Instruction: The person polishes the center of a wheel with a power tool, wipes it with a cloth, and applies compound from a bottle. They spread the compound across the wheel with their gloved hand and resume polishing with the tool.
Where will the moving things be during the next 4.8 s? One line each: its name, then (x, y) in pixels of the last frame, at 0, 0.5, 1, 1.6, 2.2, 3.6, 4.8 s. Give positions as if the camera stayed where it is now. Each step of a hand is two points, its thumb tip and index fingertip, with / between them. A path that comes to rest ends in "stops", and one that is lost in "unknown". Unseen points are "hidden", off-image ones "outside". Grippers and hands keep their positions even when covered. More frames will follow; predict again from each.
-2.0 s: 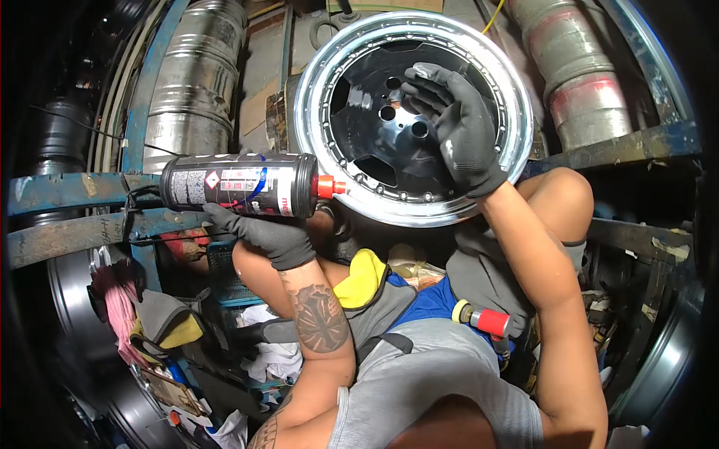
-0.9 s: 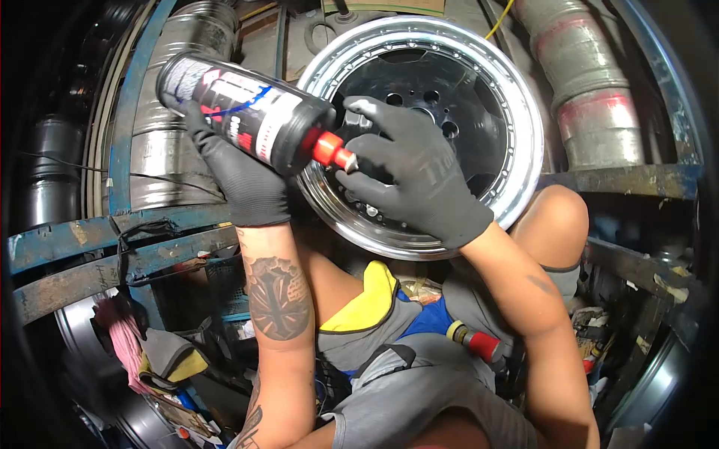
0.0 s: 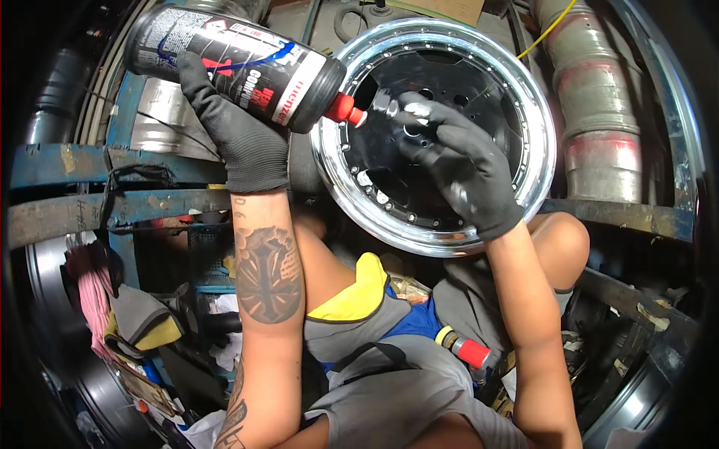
black compound bottle with red nozzle: (238, 70) (238, 90) (253, 72) (320, 66) (238, 78) (222, 193) (216, 289)
left hand: (180, 66)/(211, 41) (168, 84)/(210, 62) (198, 60)/(241, 36) (259, 47)/(304, 34) (173, 71)/(211, 49) (153, 249)/(178, 188) (199, 291)/(197, 293)
right hand: (443, 131)/(414, 105) (388, 138)/(391, 107) (457, 88)/(434, 44) (530, 83)/(464, 51) (379, 123)/(378, 93) (405, 128)/(400, 93) (496, 132)/(488, 96)

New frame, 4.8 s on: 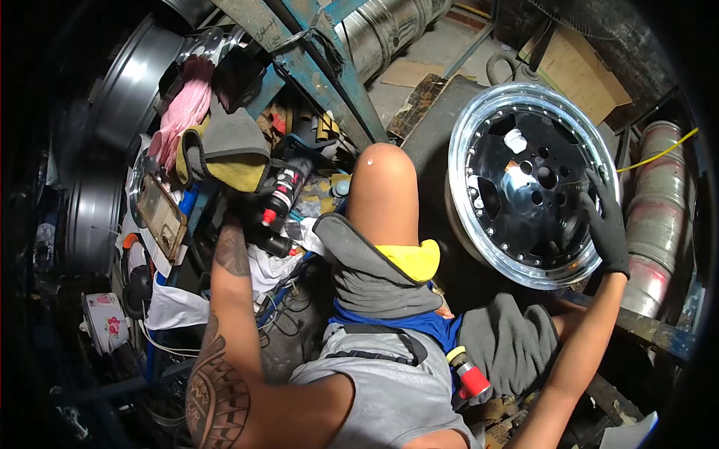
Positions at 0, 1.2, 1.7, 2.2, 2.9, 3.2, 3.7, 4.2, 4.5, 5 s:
black compound bottle with red nozzle: (284, 193) hidden hidden hidden hidden hidden hidden (354, 150) stops
red pneumatic polisher: (471, 379) (468, 383) (479, 312) (453, 248) (517, 176) (542, 175) (508, 247) (493, 240) stops
gray and yellow microfiber cloth: (380, 273) (380, 273) (380, 273) (380, 273) (385, 249) (387, 239) (403, 211) stops
left hand: (271, 183)/(262, 186) (464, 382)/(478, 369) (505, 326)/(539, 303) (503, 244)/(517, 215) (377, 192)/(368, 180) (421, 248)/(418, 229) (507, 238)/(509, 239) (489, 220)/(495, 223) (486, 233)/(489, 229) (486, 224)/(490, 221)
right hand: (584, 197)/(589, 172) (562, 187)/(570, 155) (551, 238)/(531, 215) (522, 246)/(509, 210) (514, 227)/(501, 222) (537, 218)/(527, 221) (493, 259)/(503, 246) (477, 240)/(490, 226) stops

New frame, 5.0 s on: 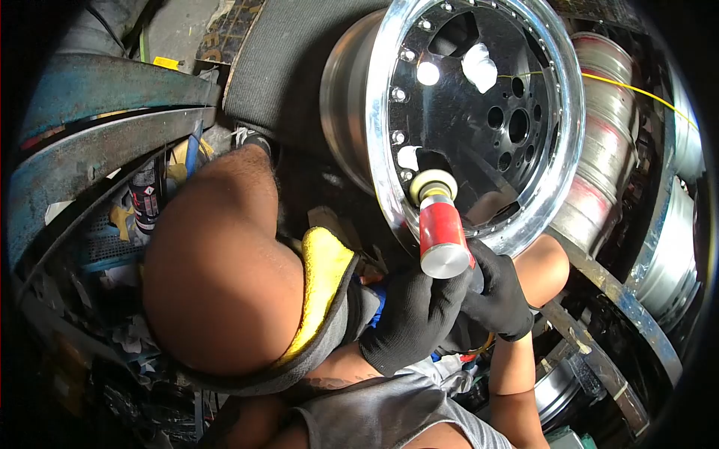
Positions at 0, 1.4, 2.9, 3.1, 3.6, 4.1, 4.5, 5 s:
red pneumatic polisher: (443, 233) (449, 229) (442, 236) (448, 241) (438, 243) (479, 261) (444, 236) (455, 215)
left hand: (462, 272)/(463, 255) (472, 286)/(474, 266) (469, 297)/(473, 274) (474, 292)/(472, 273) (470, 303)/(482, 275) (485, 312)/(489, 284) (469, 309)/(472, 293) (452, 305)/(459, 283)
right hand: (446, 296)/(451, 247) (447, 292)/(450, 246) (451, 292)/(453, 252) (449, 293)/(454, 256) (451, 296)/(452, 250) (458, 308)/(469, 267) (448, 290)/(456, 246) (451, 278)/(449, 235)

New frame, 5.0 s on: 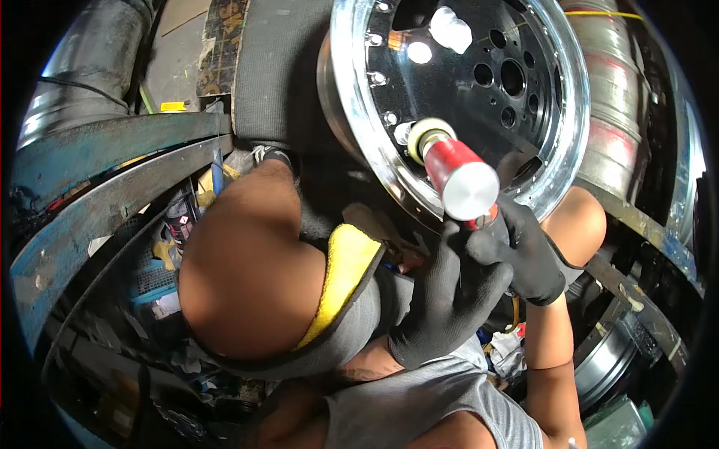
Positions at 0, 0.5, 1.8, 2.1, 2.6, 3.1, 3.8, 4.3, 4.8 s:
red pneumatic polisher: (460, 180) (430, 166) (436, 163) (448, 168) (440, 173) (449, 175) (430, 170) (460, 177) (436, 159)
left hand: (478, 273)/(479, 249) (475, 275)/(483, 250) (467, 271)/(478, 249) (469, 273)/(481, 253) (474, 274)/(482, 245) (477, 275)/(489, 249) (485, 273)/(486, 241) (493, 276)/(489, 243) (492, 271)/(483, 240)
right hand: (465, 243)/(459, 201) (431, 226)/(441, 197) (434, 226)/(440, 191) (445, 230)/(451, 198) (438, 235)/(447, 198) (442, 238)/(451, 202) (425, 234)/(436, 191) (448, 239)/(459, 207) (435, 224)/(442, 190)

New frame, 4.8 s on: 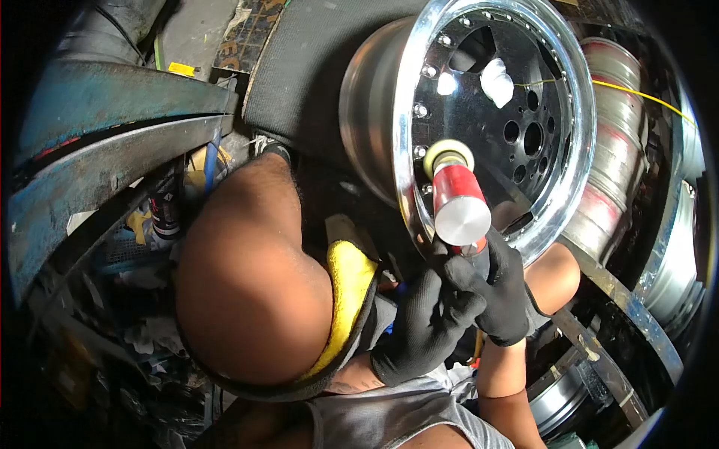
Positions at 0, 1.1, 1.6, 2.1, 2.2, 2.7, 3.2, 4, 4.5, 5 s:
red pneumatic polisher: (458, 205) (474, 225) (451, 205) (462, 217) (451, 215) (469, 187) (455, 216) (476, 223) (453, 220) (480, 229)
left hand: (486, 316)/(484, 288) (494, 308)/(479, 285) (475, 304)/(459, 257) (479, 304)/(456, 231) (476, 302)/(454, 231) (479, 302)/(465, 240) (482, 303)/(472, 249) (469, 321)/(485, 295) (383, 235)/(352, 165) (466, 295)/(453, 241)
right hand: (447, 267)/(455, 234) (459, 282)/(464, 249) (442, 267)/(451, 224) (456, 275)/(454, 241) (444, 275)/(449, 235) (456, 251)/(452, 226) (446, 276)/(452, 236) (463, 277)/(463, 249) (443, 276)/(451, 232) (466, 284)/(465, 250)

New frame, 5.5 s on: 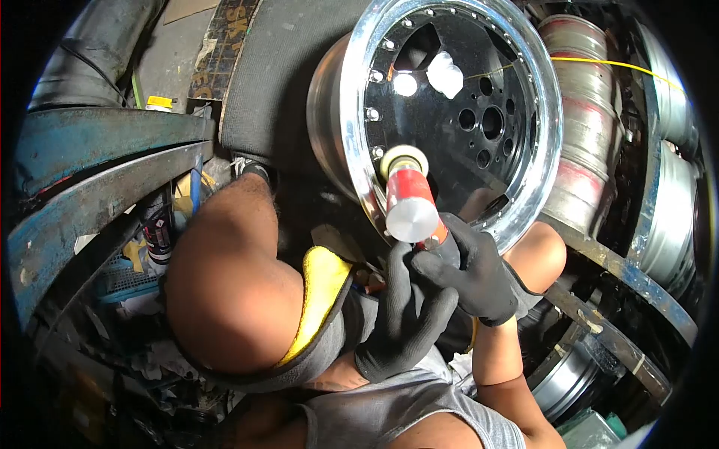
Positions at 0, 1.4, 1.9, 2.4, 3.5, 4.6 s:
red pneumatic polisher: (410, 205) (423, 191) (413, 201) (431, 205) (412, 196) (401, 201)
left hand: (358, 251)/(315, 198) (454, 292)/(432, 234) (446, 293)/(408, 226) (443, 294)/(428, 249) (430, 303)/(444, 285) (454, 306)/(434, 251)
right hand: (411, 262)/(415, 219) (420, 248)/(419, 223) (412, 260)/(413, 223) (420, 262)/(423, 227) (408, 254)/(410, 214) (403, 259)/(408, 214)

